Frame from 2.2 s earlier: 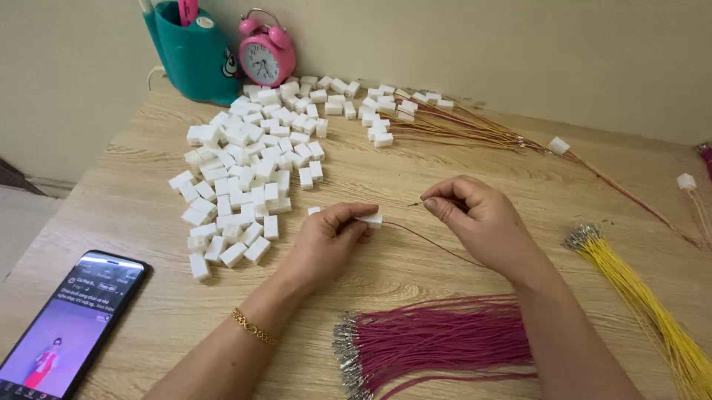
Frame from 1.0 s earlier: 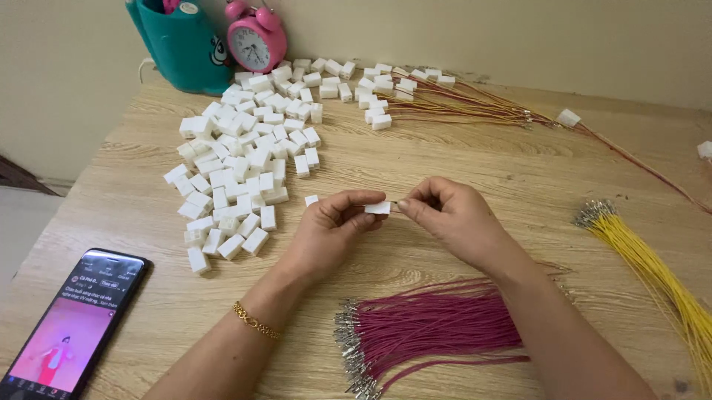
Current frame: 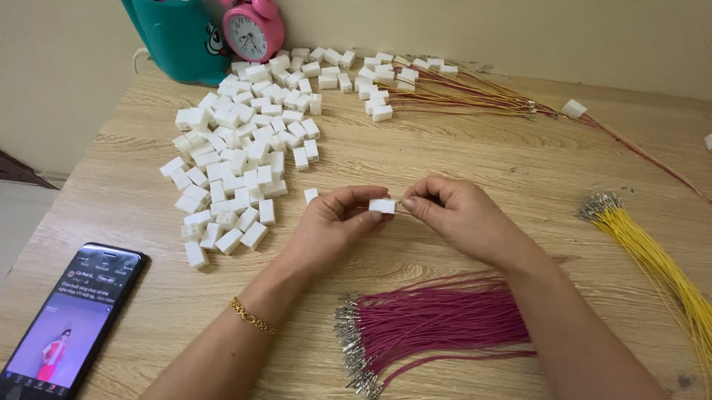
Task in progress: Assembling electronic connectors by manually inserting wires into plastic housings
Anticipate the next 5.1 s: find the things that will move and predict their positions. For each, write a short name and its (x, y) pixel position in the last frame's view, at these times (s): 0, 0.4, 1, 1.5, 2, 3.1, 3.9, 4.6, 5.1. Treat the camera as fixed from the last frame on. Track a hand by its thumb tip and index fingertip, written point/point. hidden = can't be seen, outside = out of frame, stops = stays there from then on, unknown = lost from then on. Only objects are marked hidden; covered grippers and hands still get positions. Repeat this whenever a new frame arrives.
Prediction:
white plastic connector housing: (382, 206) (383, 205) (384, 211) (384, 207) (384, 209) (381, 205) (372, 197) (366, 164) (366, 124)
magenta wire with metal terminals: hidden hidden hidden hidden hidden hidden (440, 201) (442, 171) (440, 135)
yellow wire with metal terminals: (405, 202) (405, 202) (399, 210) (399, 205) (396, 208) (394, 205) (440, 200) (442, 169) (440, 134)
left hand: (379, 216)/(383, 192) (376, 207)/(383, 191) (377, 211)/(380, 198) (373, 208)/(378, 195) (376, 211)/(380, 197) (370, 204)/(375, 191) (365, 197)/(371, 187) (360, 162)/(361, 157) (320, 163)/(317, 151)
right hand: (409, 205)/(406, 209) (412, 205)/(407, 208) (404, 205)/(401, 210) (408, 206)/(403, 205) (399, 209)/(397, 210) (400, 204)/(398, 208) (465, 206)/(458, 214) (487, 165)/(488, 170) (475, 147)/(483, 137)

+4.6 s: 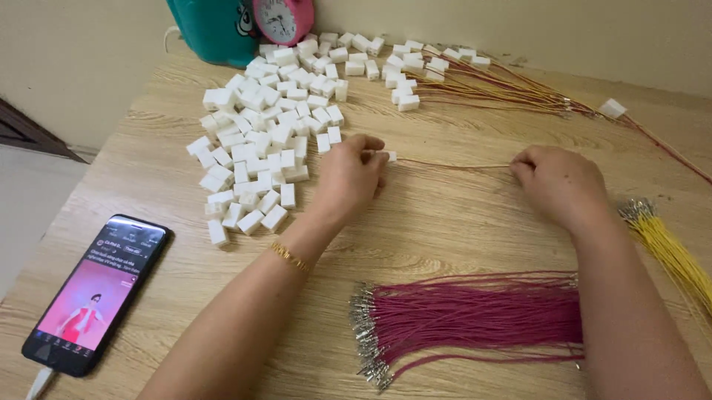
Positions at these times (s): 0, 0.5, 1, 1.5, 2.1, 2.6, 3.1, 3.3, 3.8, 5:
white plastic connector housing: (389, 157) (393, 116) stops
white plastic connector housing: (333, 183) (333, 183) (401, 183) (427, 201) (405, 184) (407, 186) (406, 186) (407, 185) (409, 183) (408, 179)
magenta wire with metal terminals: (467, 168) (467, 131) (483, 142) stops
yellow wire with metal terminals: (467, 167) (467, 130) (483, 141) stops
magenta wire with metal terminals: hidden hidden hidden hidden hidden hidden hidden hidden (463, 223) (453, 182)
left hand: (384, 154)/(385, 149) (344, 152)/(341, 141) (411, 198)/(404, 133) (424, 210)/(418, 168) (403, 189)/(399, 169) (407, 191)/(403, 173) (403, 192)/(404, 174) (404, 193)/(405, 176) (403, 190)/(403, 175) (403, 187)/(401, 170)
right hand: (515, 165)/(515, 170) (504, 146)/(512, 135) (435, 209)/(432, 176) (440, 197)/(430, 199) (410, 291)/(413, 284) (423, 282)/(424, 278) (421, 340)/(430, 331) (429, 316)/(434, 315) (440, 224)/(430, 225) (453, 185)/(448, 191)

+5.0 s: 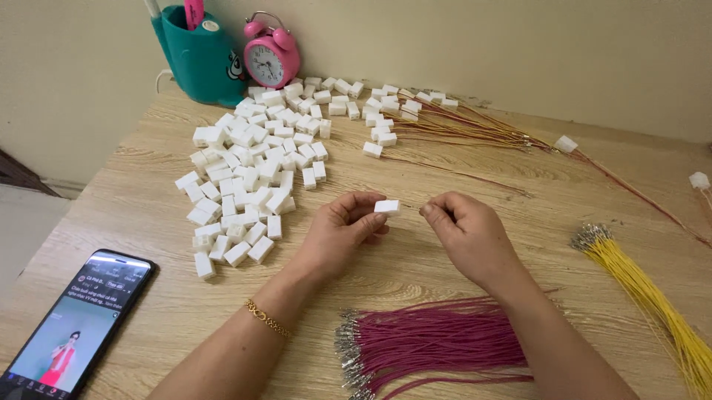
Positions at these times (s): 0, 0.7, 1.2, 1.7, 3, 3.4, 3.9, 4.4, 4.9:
white plastic connector housing: (387, 207) (386, 210) (391, 214) (394, 222) (373, 201) (375, 199) (371, 203) (377, 196) (361, 192)
magenta wire with metal terminals: (428, 209) (427, 217) (423, 218) (414, 225) (432, 222) (454, 244) (470, 213) (475, 202) (440, 235)
left hand: (383, 214)/(382, 198) (384, 218)/(382, 200) (389, 224)/(386, 204) (392, 230)/(391, 211) (370, 210)/(369, 194) (371, 208)/(370, 194) (370, 210)/(371, 195) (373, 211)/(373, 198) (358, 199)/(355, 189)
right hand: (428, 212)/(424, 217) (428, 217)/(424, 227) (424, 224)/(422, 232) (413, 228)/(414, 239) (440, 229)/(441, 239) (526, 306)/(519, 311) (548, 261)/(537, 263) (539, 270)/(536, 268) (501, 283)/(491, 281)

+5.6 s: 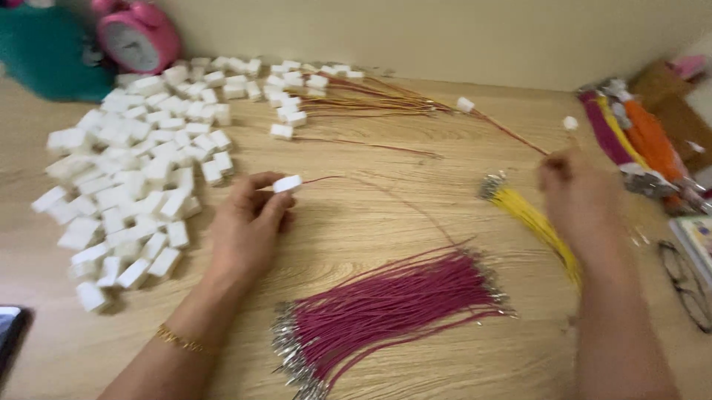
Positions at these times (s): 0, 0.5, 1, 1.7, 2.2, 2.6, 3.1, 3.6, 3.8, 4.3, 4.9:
white plastic connector housing: (287, 184) (297, 193) (296, 191) (300, 194) (299, 193) (301, 194) (306, 201) (308, 202) (308, 203) (281, 181) (272, 150)
magenta wire with metal terminals: (395, 196) (316, 194) (323, 193) (355, 189) (354, 189) (352, 189) (397, 194) (395, 200) (405, 207) (354, 179) (355, 165)
yellow wire with metal terminals: (547, 161) (327, 184) (338, 181) (343, 185) (342, 186) (339, 186) (334, 193) (333, 195) (338, 194) (355, 177) (356, 164)
left hand: (288, 195)/(287, 183) (297, 201)/(292, 184) (297, 200)/(294, 182) (300, 202)/(297, 185) (301, 202)/(297, 184) (302, 203)/(299, 186) (307, 211)/(304, 192) (307, 212)/(306, 194) (307, 211)/(306, 194) (280, 190)/(280, 180) (227, 161)/(232, 148)
right hand: (545, 171)/(544, 169) (338, 192)/(334, 186) (342, 187)/(339, 182) (340, 192)/(339, 189) (340, 192)/(339, 191) (335, 192)/(335, 192) (331, 200)/(329, 199) (327, 202)/(328, 199) (329, 200)/(330, 201) (414, 183)/(409, 187) (386, 173)/(394, 157)

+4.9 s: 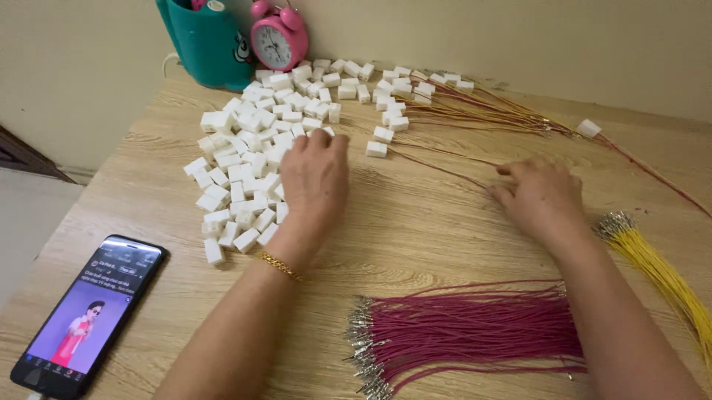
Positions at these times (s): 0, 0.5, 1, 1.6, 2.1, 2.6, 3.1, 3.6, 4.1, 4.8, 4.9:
white plastic connector housing: hidden hidden (335, 166) (362, 174) (394, 183) (384, 192) (406, 205) (410, 203) (402, 200) (407, 204) (408, 206)
magenta wire with metal terminals: hidden hidden (421, 288) (461, 245) (478, 185) (463, 199) (458, 206) (452, 211) (463, 206) (460, 210) (459, 211)
left hand: (336, 154)/(341, 143) (324, 167)/(322, 172) (337, 174)/(327, 166) (340, 161)/(346, 160) (389, 193)/(397, 163) (383, 187)/(390, 174) (408, 219)/(414, 193) (410, 221)/(409, 191) (395, 206)/(400, 183) (400, 214)/(407, 192) (401, 215)/(408, 192)
right hand: (487, 189)/(498, 174) (419, 298)/(418, 291) (422, 294)/(422, 289) (442, 248)/(435, 245) (483, 187)/(477, 193) (455, 205)/(448, 201) (447, 213)/(442, 208) (442, 215)/(435, 213) (450, 209)/(448, 207) (448, 211)/(450, 214) (446, 212)/(446, 215)

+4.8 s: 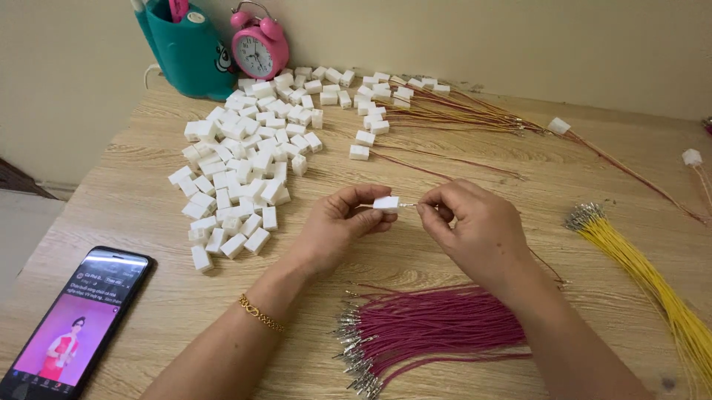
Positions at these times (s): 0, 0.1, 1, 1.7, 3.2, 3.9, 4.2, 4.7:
white plastic connector housing: (386, 204) (387, 206) (385, 204) (388, 210) (387, 211) (363, 202) stops
magenta wire with metal terminals: (434, 207) (433, 208) (430, 208) (428, 214) (414, 215) (450, 221) stops
left hand: (380, 214)/(386, 192) (381, 215)/(387, 193) (380, 214)/(386, 191) (386, 220)/(388, 197) (387, 219)/(389, 197) (358, 214)/(362, 192) stops
right hand: (423, 208)/(425, 211) (421, 210)/(422, 212) (425, 210)/(421, 216) (421, 216)/(420, 223) (411, 217)/(411, 223) (595, 221)/(603, 219) (601, 223)/(605, 222) (614, 220)/(615, 220)

